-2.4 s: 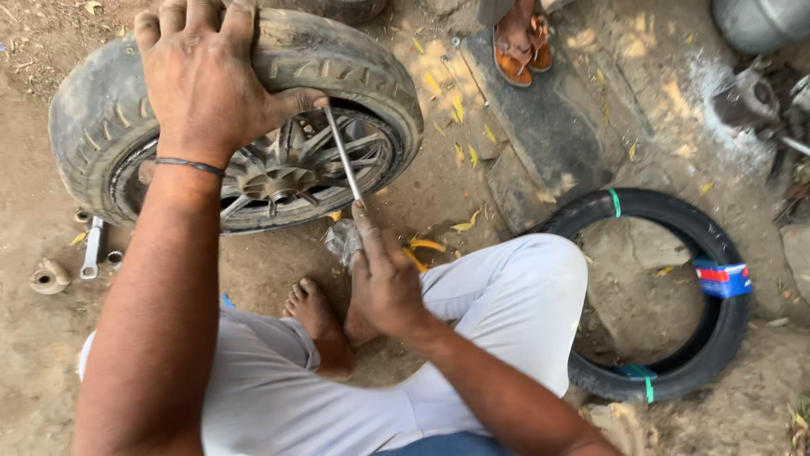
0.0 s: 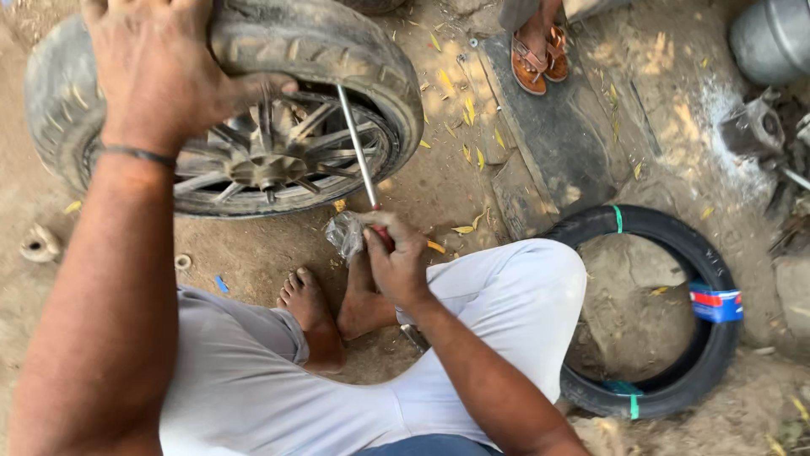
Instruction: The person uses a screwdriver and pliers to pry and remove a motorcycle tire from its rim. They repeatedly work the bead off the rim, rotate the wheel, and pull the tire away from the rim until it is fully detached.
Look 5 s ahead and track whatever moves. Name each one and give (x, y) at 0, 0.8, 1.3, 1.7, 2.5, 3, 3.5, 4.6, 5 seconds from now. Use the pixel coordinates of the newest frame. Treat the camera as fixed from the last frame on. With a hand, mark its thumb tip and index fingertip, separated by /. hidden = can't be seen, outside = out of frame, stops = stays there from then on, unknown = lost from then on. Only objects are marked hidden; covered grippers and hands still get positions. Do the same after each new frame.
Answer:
motorcycle wheel with worn tire: (228, 104) (244, 123) (222, 115) (236, 119) (230, 114) (253, 121) (233, 120) (283, 164) (305, 168)
red-handled screwdriver: (362, 162) (440, 181) (376, 187) (414, 186) (387, 172) (410, 166) (444, 201) (438, 217) (438, 217)
left hand: (278, 86)/outside (319, 135)/(262, 12) (299, 100)/(274, 8) (296, 98)/(296, 19) (276, 94)/(292, 39) (343, 114)/(307, 32) (306, 32)/(243, 8) (248, 164)/(262, 154) (292, 176)/(297, 159)
right hand: (370, 227)/(368, 213) (497, 236)/(487, 206) (400, 249)/(402, 218) (457, 249)/(450, 213) (421, 233)/(416, 201) (445, 219)/(451, 200) (471, 210)/(486, 207) (376, 205)/(378, 188) (368, 180)/(359, 163)

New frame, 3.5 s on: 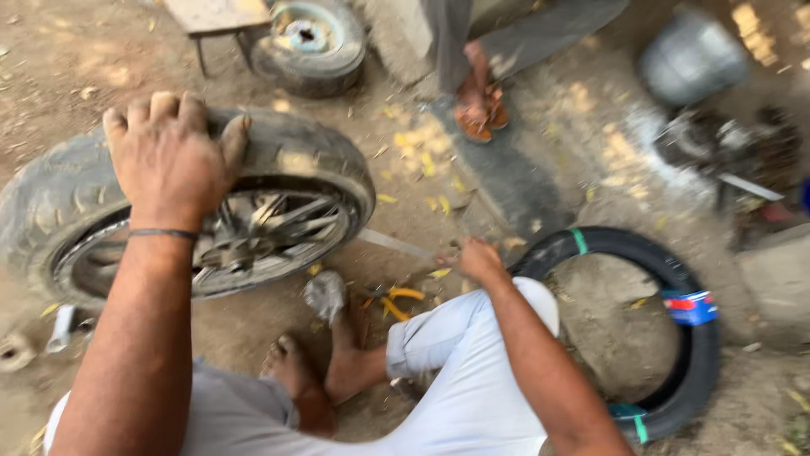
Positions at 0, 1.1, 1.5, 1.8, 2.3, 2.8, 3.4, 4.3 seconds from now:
motorcycle wheel with worn tire: (196, 205) (247, 237) (271, 239) (281, 237) (302, 231) (289, 241) (267, 255) (288, 229)
red-handled screwdriver: (411, 250) (406, 265) stops
left hand: (254, 124)/(200, 113) (215, 243)/(227, 232) (257, 247)/(260, 231) (281, 264)/(280, 241) (313, 257)/(300, 226) (266, 246)/(267, 225) (229, 260)/(223, 257) (249, 219)/(242, 215)
right hand: (439, 255)/(454, 250) (336, 262)/(339, 246) (334, 241)/(325, 226) (335, 265)/(323, 249) (364, 226)/(344, 220) (348, 261)/(321, 257) (304, 302)/(278, 298) (348, 270)/(371, 279)

